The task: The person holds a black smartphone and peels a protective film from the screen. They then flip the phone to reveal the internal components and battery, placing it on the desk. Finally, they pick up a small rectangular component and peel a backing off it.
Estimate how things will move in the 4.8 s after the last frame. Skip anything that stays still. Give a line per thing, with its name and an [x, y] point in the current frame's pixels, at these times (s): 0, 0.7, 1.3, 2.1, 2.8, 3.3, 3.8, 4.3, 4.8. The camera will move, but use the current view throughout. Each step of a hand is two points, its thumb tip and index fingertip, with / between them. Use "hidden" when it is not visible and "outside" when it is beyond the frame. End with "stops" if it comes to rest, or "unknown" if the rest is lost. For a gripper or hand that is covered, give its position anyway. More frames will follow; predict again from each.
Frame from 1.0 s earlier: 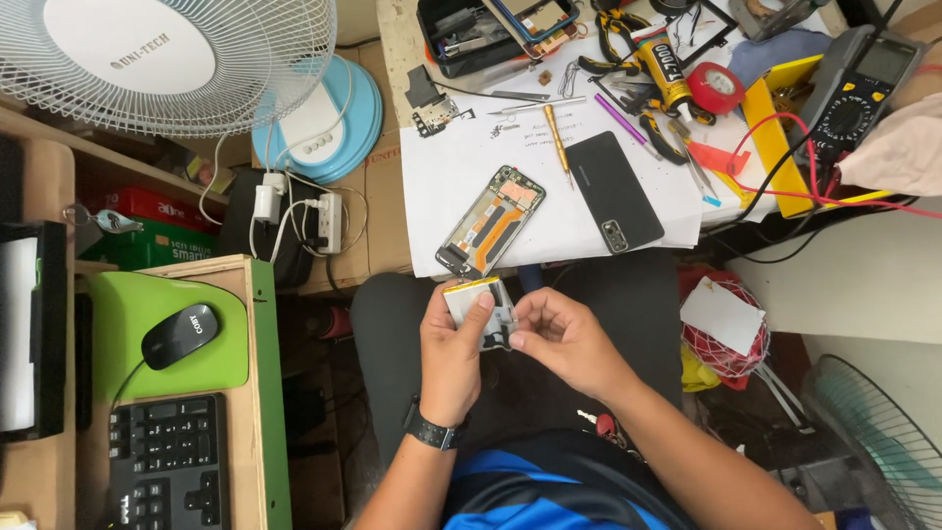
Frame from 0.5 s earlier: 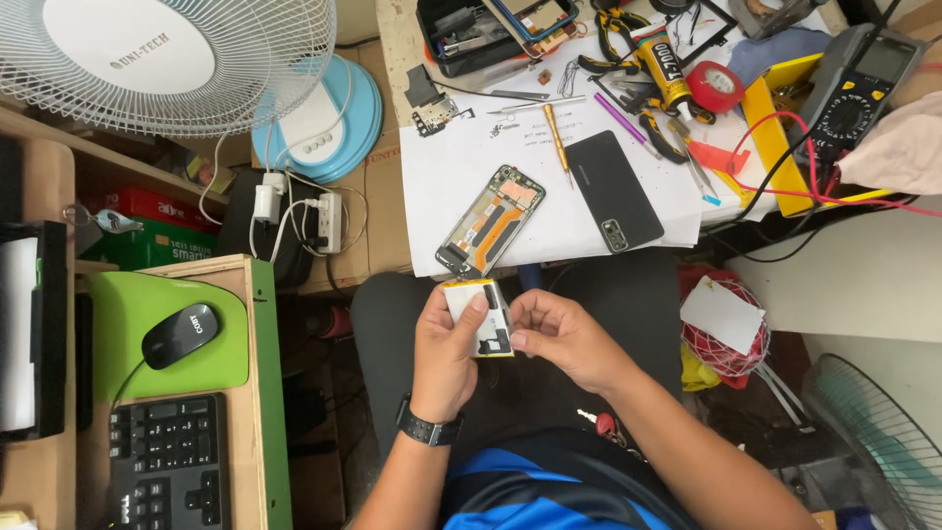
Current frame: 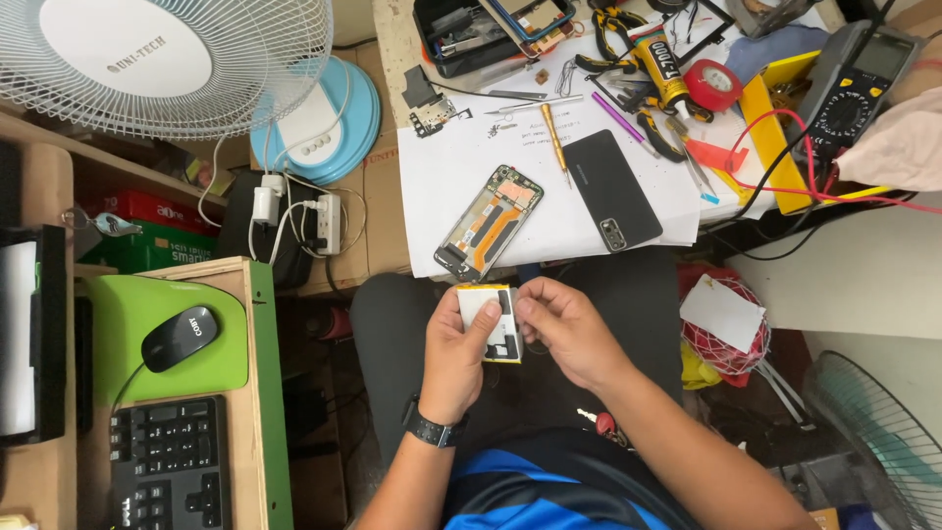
silver phone battery with yellow edges: [490, 324] [483, 334] [470, 333] [449, 312] [468, 337] [468, 336] [461, 330] [469, 324] [494, 301]
left hand: [499, 300]/[490, 287] [487, 300]/[482, 303] [464, 298]/[465, 304] [440, 285]/[434, 288] [479, 317]/[487, 288] [480, 306]/[479, 292] [470, 290]/[465, 298] [475, 281]/[474, 282] [501, 294]/[493, 279]
right hand: [519, 303]/[513, 307] [500, 315]/[492, 320] [490, 355]/[485, 325] [503, 326]/[504, 314] [502, 338]/[497, 338] [504, 331]/[496, 338] [489, 327]/[486, 335] [502, 321]/[500, 331] [538, 295]/[528, 313]

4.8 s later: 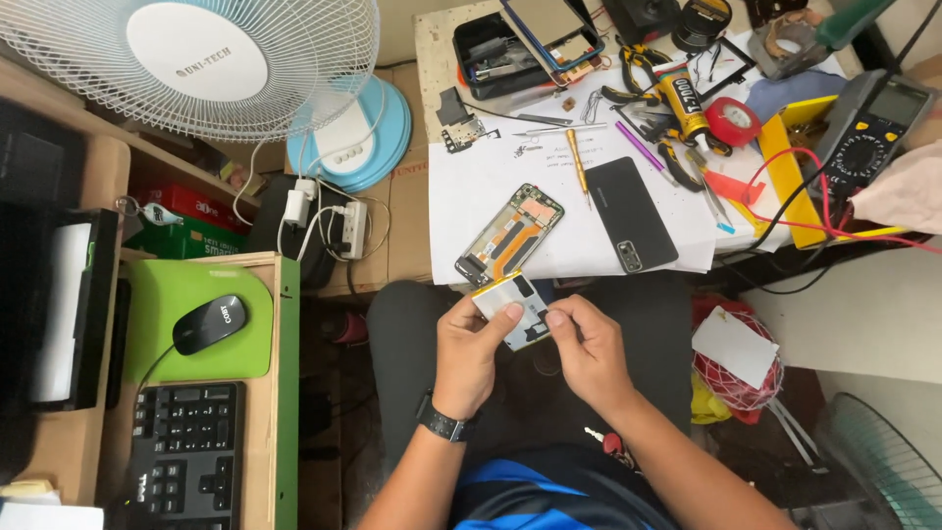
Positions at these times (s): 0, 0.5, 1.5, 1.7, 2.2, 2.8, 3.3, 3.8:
silver phone battery with yellow edges: [514, 311] [514, 320] [525, 306] [533, 307] [575, 284] [575, 279] [589, 273] [572, 282]
opened phone frame with orange flex cable: [509, 236] [509, 236] [509, 236] [509, 236] [509, 236] [514, 232] [513, 220] [475, 290]
left hand: [522, 305]/[514, 290] [497, 299]/[503, 308] [523, 291]/[524, 281] [530, 296]/[531, 292] [448, 267]/[459, 232] [514, 253]/[488, 214] [524, 247]/[484, 193] [483, 287]/[477, 244]
right hand: [556, 308]/[546, 325] [536, 324]/[537, 333] [552, 321]/[537, 300] [568, 309]/[532, 286] [606, 289]/[564, 275] [602, 290]/[574, 265] [621, 278]/[578, 259] [602, 299]/[569, 265]

